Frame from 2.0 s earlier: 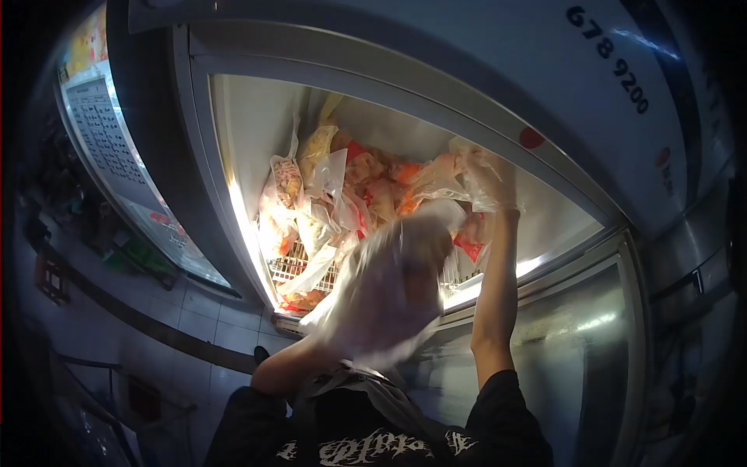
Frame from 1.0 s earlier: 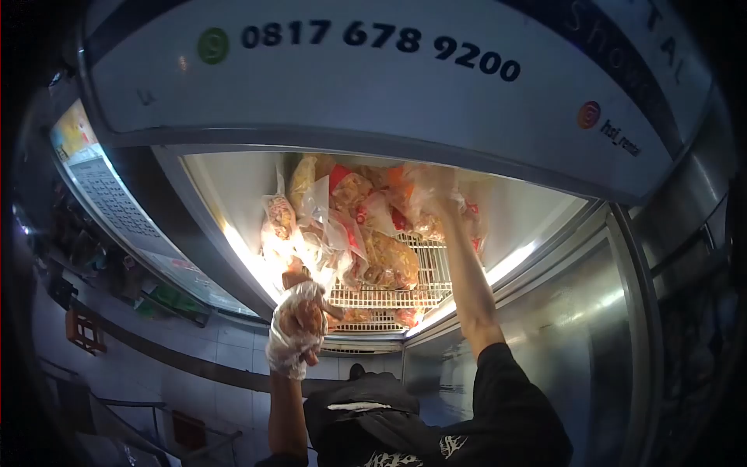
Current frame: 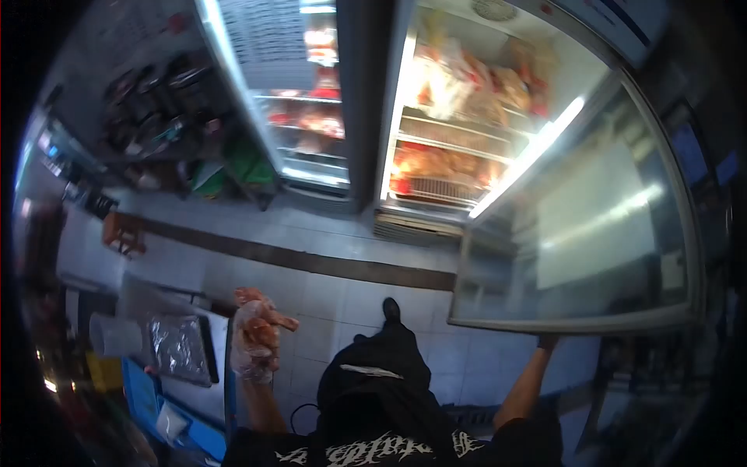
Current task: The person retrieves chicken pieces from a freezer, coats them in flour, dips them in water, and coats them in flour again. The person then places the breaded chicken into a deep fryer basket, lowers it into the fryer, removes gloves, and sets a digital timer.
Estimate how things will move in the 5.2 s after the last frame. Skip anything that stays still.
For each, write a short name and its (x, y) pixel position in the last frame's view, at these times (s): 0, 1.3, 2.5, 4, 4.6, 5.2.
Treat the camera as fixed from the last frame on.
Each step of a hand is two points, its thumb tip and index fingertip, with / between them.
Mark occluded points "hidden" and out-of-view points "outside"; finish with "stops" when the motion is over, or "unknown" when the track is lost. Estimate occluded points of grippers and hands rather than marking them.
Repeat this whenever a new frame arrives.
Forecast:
raw chicken pieces: (259, 322) outside outside outside outside hidden
glass freezer door: (584, 233) (277, 421) stops
left hand: (268, 361)/(265, 308) outside/(221, 463) outside outside outside outside
right hand: (540, 314)/(545, 310) (167, 404)/(145, 389) outside outside outside outside

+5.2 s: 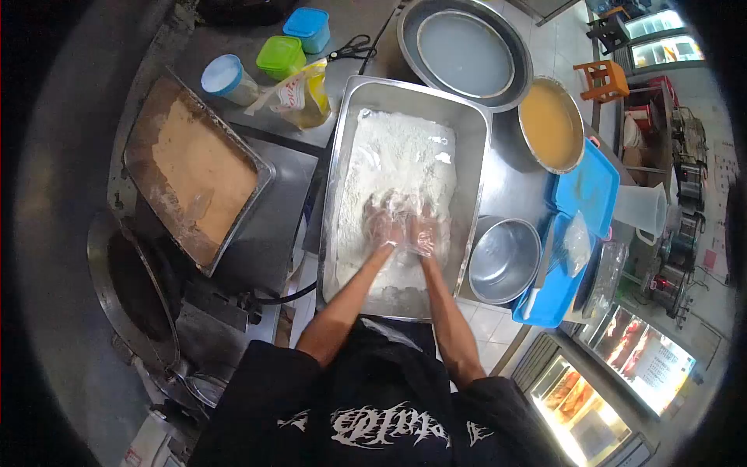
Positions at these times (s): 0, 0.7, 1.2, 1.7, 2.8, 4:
raw chicken pieces: hidden hidden (398, 216) (391, 208) (396, 225) (412, 206)
left hand: (406, 210)/(387, 193) (386, 207)/(359, 200) (385, 217)/(370, 209) (392, 211)/(377, 199) (391, 248)/(391, 224) (396, 248)/(378, 209)
right hand: (408, 216)/(422, 202) (395, 214)/(401, 202) (412, 219)/(416, 221) (380, 221)/(388, 210) (390, 223)/(406, 218) (417, 211)/(425, 203)

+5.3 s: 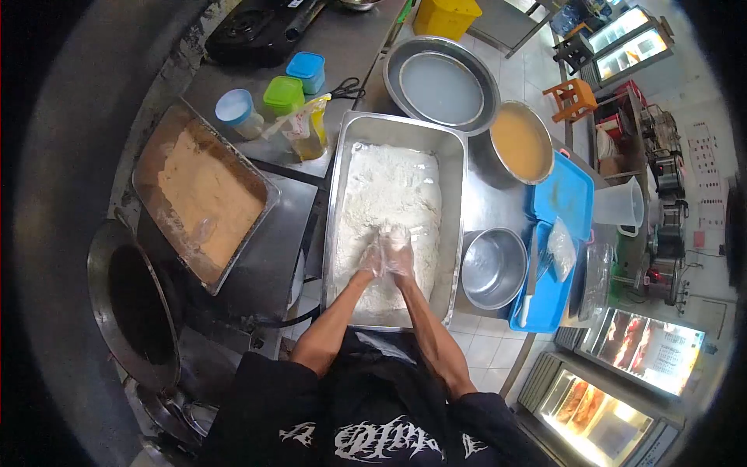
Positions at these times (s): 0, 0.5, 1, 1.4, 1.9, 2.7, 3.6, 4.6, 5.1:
raw chicken pieces: (391, 237) (391, 245) (390, 253) (388, 238) (383, 219) (387, 241) (396, 236) (400, 230) (403, 223)
left hand: (390, 251)/(384, 235) (373, 286)/(362, 258) (388, 269)/(384, 249) (394, 256)/(391, 237) (393, 247)/(381, 227) (385, 245)/(376, 228) (383, 241)/(370, 221) (385, 248)/(384, 232) (396, 229)/(389, 222)
right hand: (384, 240)/(397, 230) (400, 261)/(417, 238) (386, 259)/(395, 252) (401, 232)/(403, 233) (375, 227)/(388, 219) (393, 237)/(410, 232) (409, 235)/(414, 231) (419, 226)/(419, 223) (409, 220)/(407, 215)

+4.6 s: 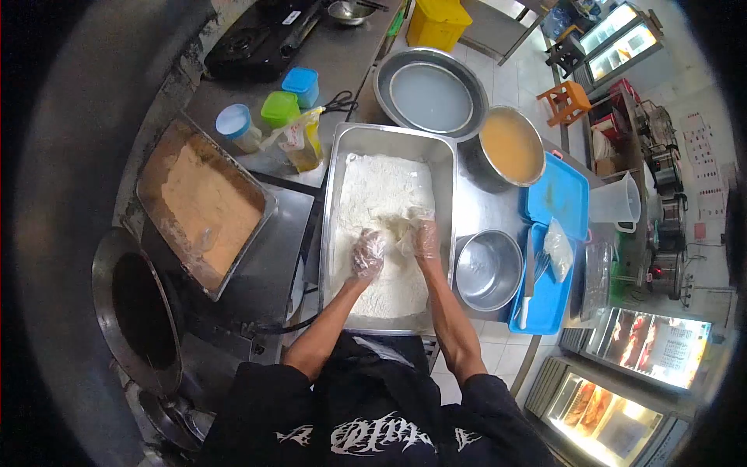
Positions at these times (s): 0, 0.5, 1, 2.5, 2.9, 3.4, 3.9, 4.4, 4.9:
raw chicken pieces: (394, 236) (395, 228) (398, 218) (406, 165) (447, 74) (437, 88) (437, 88) (468, 46) (463, 57)
left hand: (380, 253)/(379, 238) (389, 234)/(382, 227) (397, 224)/(393, 221) (397, 168)/(388, 164) (440, 73)/(439, 66) (427, 89)/(422, 83) (420, 86)/(420, 84) (455, 41)/(443, 38) (444, 58)/(441, 56)
right hand: (412, 231)/(413, 228) (401, 225)/(400, 220) (403, 210)/(401, 213) (420, 158)/(421, 160) (451, 87)/(452, 85) (448, 94)/(443, 89) (440, 90)/(446, 92) (473, 40)/(471, 36) (472, 51)/(468, 50)

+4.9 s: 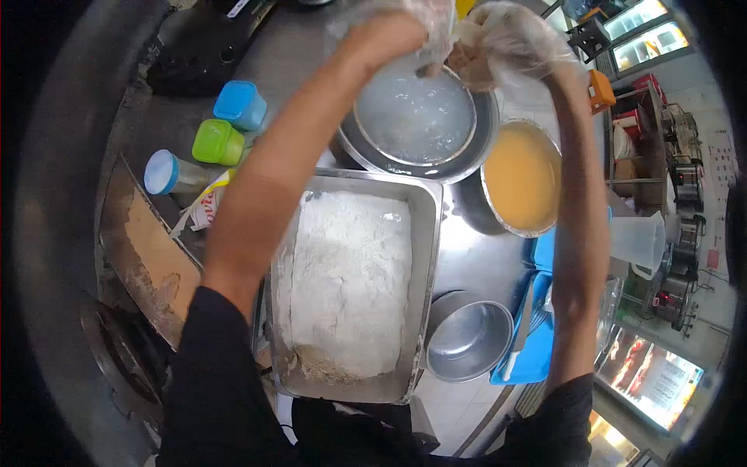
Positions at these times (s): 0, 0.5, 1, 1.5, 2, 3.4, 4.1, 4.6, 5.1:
raw chicken pieces: (459, 63) (423, 113) (327, 371) (327, 371) hidden hidden (325, 336) (345, 326) (336, 343)
left hand: (426, 61)/(425, 54) (417, 107)/(411, 86) (319, 337)/(322, 322) (292, 309)/(297, 300) (331, 351)/(316, 340) (332, 327)/(332, 307) (335, 325)/(337, 316) (348, 319)/(341, 306) (329, 318)/(331, 315)
right hand: (478, 46)/(472, 44) (439, 124)/(440, 114) (378, 308)/(371, 295) (335, 326)/(328, 314) (343, 356)/(350, 345) (370, 327)/(374, 312) (347, 324)/(354, 316) (358, 326)/(362, 312) (364, 335)/(365, 320)

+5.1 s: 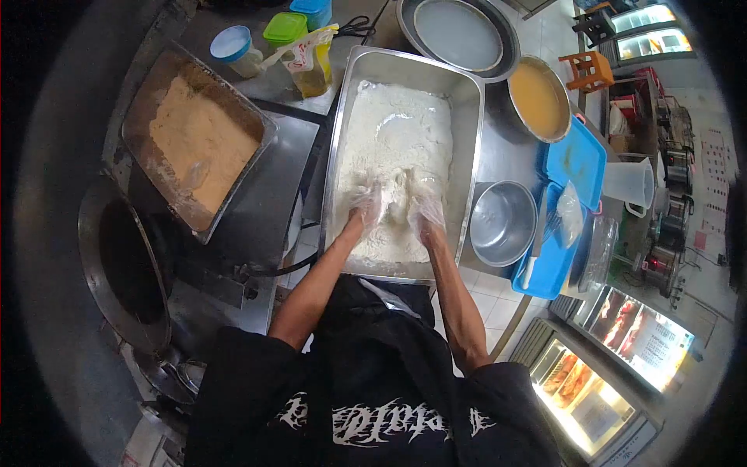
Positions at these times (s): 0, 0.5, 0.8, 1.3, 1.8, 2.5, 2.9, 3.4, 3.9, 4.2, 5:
raw chicken pieces: (397, 195) (399, 187) (400, 183) (402, 175) (403, 168) (390, 173) (397, 193) (387, 195) (391, 194) (394, 194) (388, 209)
left hand: (380, 186)/(374, 193) (352, 199)/(347, 207) (359, 175)/(366, 188) (380, 185)/(372, 181) (383, 190)/(383, 180) (393, 207)/(375, 181) (375, 213)/(359, 187) (389, 225)/(384, 197) (383, 235)/(369, 209) (395, 226)/(398, 202) (396, 213)/(387, 200)
right hand: (415, 200)/(414, 189) (419, 222)/(406, 217) (393, 205)/(399, 194) (404, 194)/(398, 182) (390, 163)/(414, 149) (387, 171)/(407, 169) (404, 195)/(418, 181) (387, 209)/(384, 194) (409, 208)/(420, 198) (390, 209)/(390, 192) (381, 220)/(391, 206)

